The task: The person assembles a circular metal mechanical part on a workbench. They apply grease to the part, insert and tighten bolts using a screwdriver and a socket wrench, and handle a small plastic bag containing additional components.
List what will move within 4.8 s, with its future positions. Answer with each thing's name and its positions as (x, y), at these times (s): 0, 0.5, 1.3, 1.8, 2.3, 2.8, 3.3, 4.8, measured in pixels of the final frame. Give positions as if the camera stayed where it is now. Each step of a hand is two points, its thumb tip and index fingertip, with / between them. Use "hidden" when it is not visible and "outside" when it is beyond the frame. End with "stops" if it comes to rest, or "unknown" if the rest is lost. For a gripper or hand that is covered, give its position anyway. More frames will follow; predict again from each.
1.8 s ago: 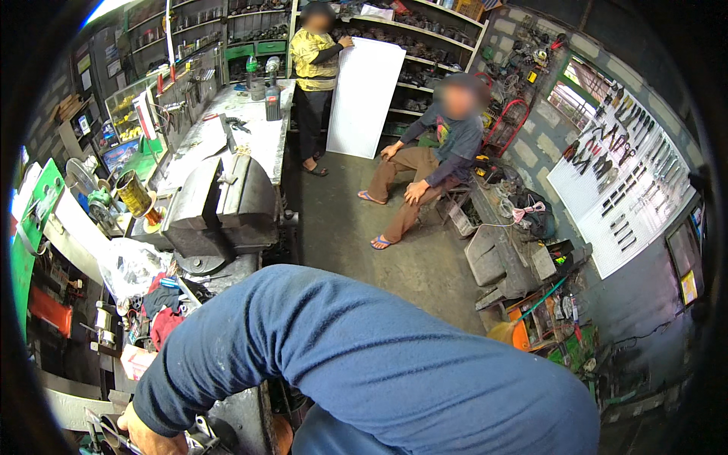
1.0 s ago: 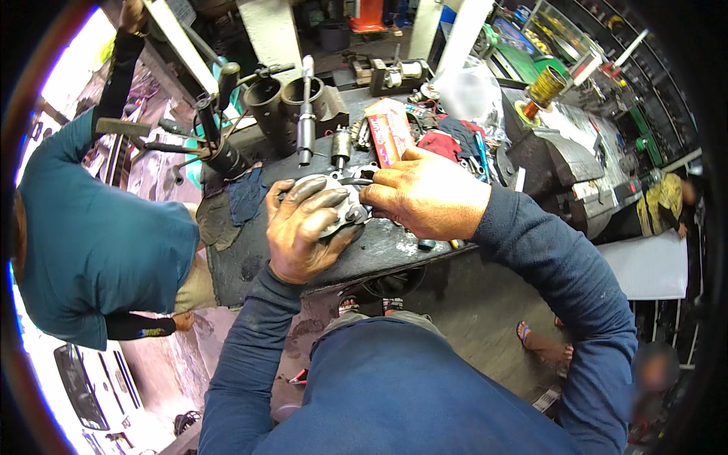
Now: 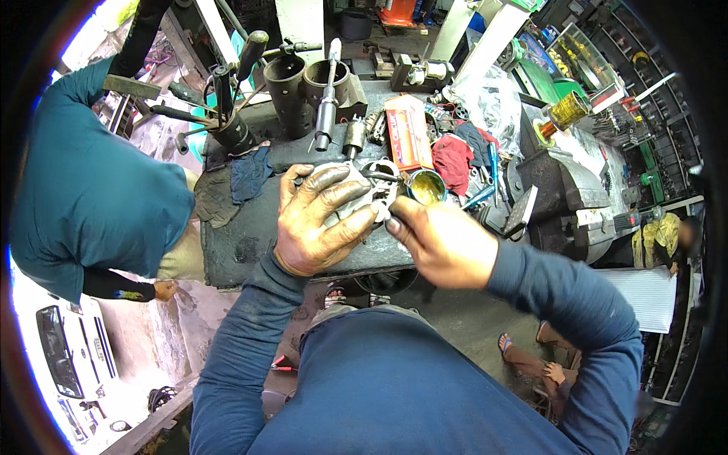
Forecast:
starter motor with round silver end cap: (355, 197) (346, 195) (345, 197) (350, 194) (333, 192) (338, 198) (339, 193) (343, 200)
small steel combination wrench: (389, 216) hidden hidden (385, 213) (378, 203) (384, 209) (388, 207) (392, 209)
left hand: (367, 226)/(377, 211) (366, 224)/(374, 211) (365, 228)/(373, 209) (373, 223)/(355, 194) (381, 223)/(298, 151) (382, 229)/(308, 163) (384, 224)/(309, 161) (386, 225)/(312, 168)
right hand: (393, 228)/(400, 220) (395, 204)/(388, 191) (403, 204)/(391, 193) (398, 226)/(397, 211) (398, 197)/(387, 185) (400, 207)/(402, 192) (401, 209)/(411, 195) (407, 206)/(416, 189)

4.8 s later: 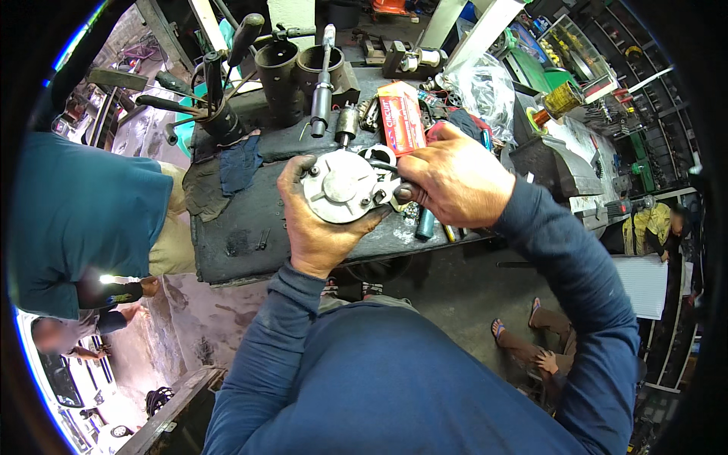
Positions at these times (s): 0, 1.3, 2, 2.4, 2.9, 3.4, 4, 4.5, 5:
starter motor with round silver end cap: (342, 187) (342, 185) (345, 184) (345, 186) (348, 191) (342, 189) (352, 186) (376, 187) (378, 164)
small steel combination wrench: (392, 196) (400, 205) (395, 186) (398, 191) (405, 208) (401, 206) (482, 201) (454, 216) (446, 178)
left hand: (387, 212)/(309, 154) (389, 216)/(309, 157) (391, 209)/(312, 153) (391, 213)/(312, 157) (394, 221)/(314, 161) (384, 216)/(309, 154) (346, 206)/(313, 149) (322, 170)/(372, 165) (334, 161)/(405, 112)
right hand: (409, 193)/(417, 174) (404, 216)/(422, 213) (402, 182)/(409, 162) (402, 186)/(410, 164) (417, 207)/(429, 192) (402, 214)/(429, 204) (481, 203)/(479, 220) (457, 221)/(461, 231) (450, 185)/(454, 187)

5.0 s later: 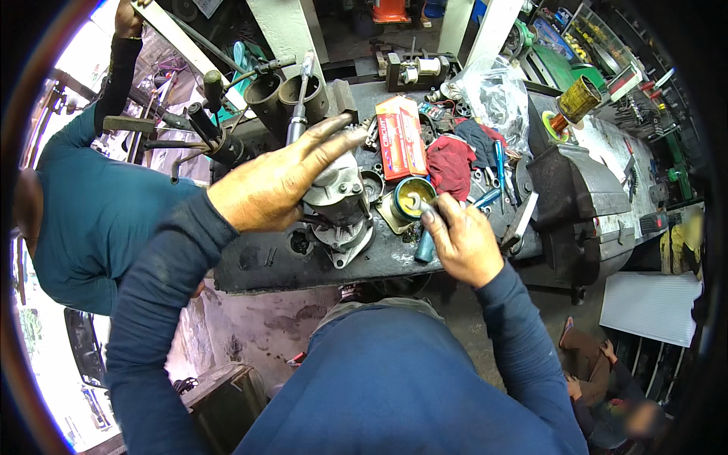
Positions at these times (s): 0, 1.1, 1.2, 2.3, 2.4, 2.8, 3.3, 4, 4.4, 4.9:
starter motor with round silver end cap: (336, 200) (345, 191) (346, 191) (349, 185) (351, 186) (355, 187) (362, 189) (349, 188) (353, 193) (369, 202)
small steel combination wrench: (423, 206) (390, 193) (389, 195) (390, 177) (389, 179) (398, 186) (402, 171) (386, 173) (390, 176) (415, 182)
left hand: (298, 198)/(358, 144) (360, 206)/(337, 146) (361, 206)/(337, 146) (366, 197)/(337, 137) (366, 198)/(335, 140) (366, 199)/(334, 138) (376, 196)/(345, 137) (368, 206)/(328, 130) (345, 257)/(296, 208) (358, 256)/(305, 205)
right hand: (424, 214)/(434, 214) (395, 196)/(414, 185) (395, 197)/(416, 188) (390, 179)/(408, 161) (392, 178)/(409, 159) (401, 192)/(422, 182) (402, 182)/(434, 181) (389, 177)/(400, 155) (395, 173)/(398, 149) (426, 176)/(413, 155)

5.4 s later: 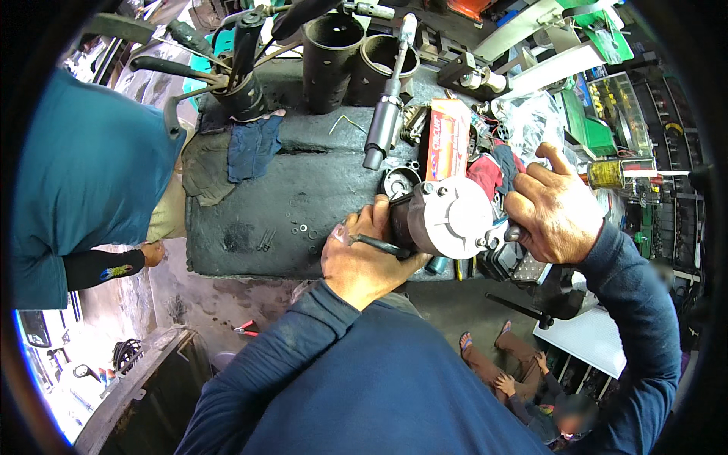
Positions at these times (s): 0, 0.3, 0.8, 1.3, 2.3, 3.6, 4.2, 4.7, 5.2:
starter motor with round silver end cap: (430, 221) (429, 228) (419, 223) (422, 225) (404, 214) (426, 245) (414, 208) (392, 195) (394, 205)
small steel combination wrench: (503, 234) (504, 242) (493, 238) (495, 239) (485, 175) (467, 178) (534, 272) (405, 272) (396, 279)
left hand: (418, 255)/(381, 197) (416, 261)/(379, 200) (415, 257)/(388, 209) (421, 248)/(395, 200) (394, 259)/(386, 191) (397, 245)/(389, 199) (368, 251)/(388, 183) (389, 264)/(368, 194) (391, 263)/(385, 210)
right hand: (519, 227)/(516, 206) (524, 236)/(517, 215) (512, 235)/(516, 216) (508, 238)/(517, 217) (495, 186)/(511, 164) (468, 178)/(472, 143) (536, 287)/(536, 277) (412, 283)/(417, 291) (397, 279)/(390, 301)

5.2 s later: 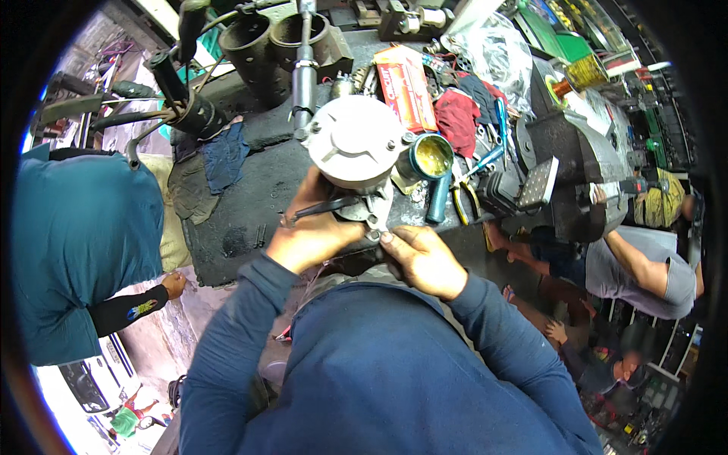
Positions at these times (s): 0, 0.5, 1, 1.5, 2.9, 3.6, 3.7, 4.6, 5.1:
starter motor with round silver end cap: (356, 162) (349, 167) (352, 164) (356, 168) (363, 177) (370, 175) (370, 174) (373, 168) (373, 168)
small steel combination wrench: (381, 235) (389, 234) (385, 229) (398, 221) (402, 242) (476, 145) (477, 156) hidden hidden
left hand: (368, 220)/(350, 170) (369, 251)/(359, 215) (367, 237)/(362, 207) (373, 227)/(352, 166) (366, 238)/(356, 197) (321, 242)/(327, 231) (332, 240)/(331, 230) (337, 245)/(339, 235) (334, 243)/(329, 228)
right hand: (381, 235)/(383, 261) (383, 234)/(389, 273) (387, 230)/(377, 263) (393, 218)/(422, 243) (401, 247)/(419, 256) (469, 157)/(480, 134) (465, 167)/(474, 145) (389, 87)/(411, 78) (387, 73)/(414, 67)

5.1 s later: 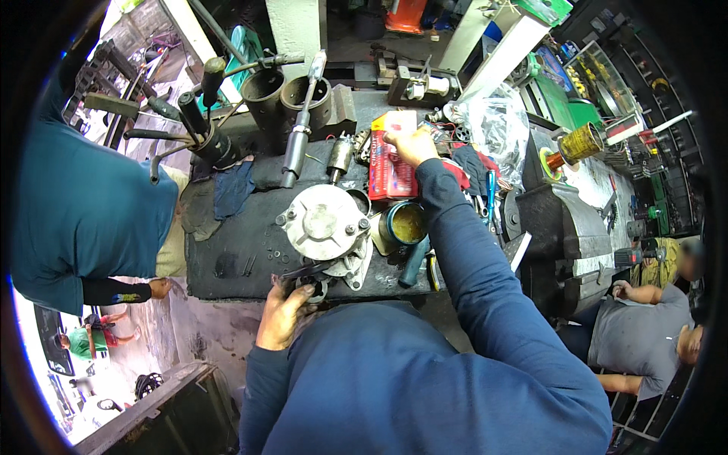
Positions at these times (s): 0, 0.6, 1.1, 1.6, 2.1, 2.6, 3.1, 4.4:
red and yellow cardboard parts box: (394, 157) (384, 146) (387, 148) (405, 154) (446, 114) (496, 277) (453, 218) (504, 196)
small printed plastic bag with a part inside: hidden hidden hidden hidden hidden hidden (544, 254) (398, 314)
left hand: (305, 286)/(306, 272) (280, 295)/(281, 286) (283, 295)/(283, 282) (273, 275)/(272, 265) (234, 252)/(234, 233) (455, 267)/(457, 235) (384, 192)/(421, 193) (376, 294)/(402, 284)
right hand: (388, 137)/(416, 133) (384, 146)/(393, 132) (385, 139)/(389, 128) (401, 149)/(403, 132) (417, 114)/(421, 80) (471, 256)/(496, 179) (540, 295)/(547, 201) (430, 286)/(420, 264)

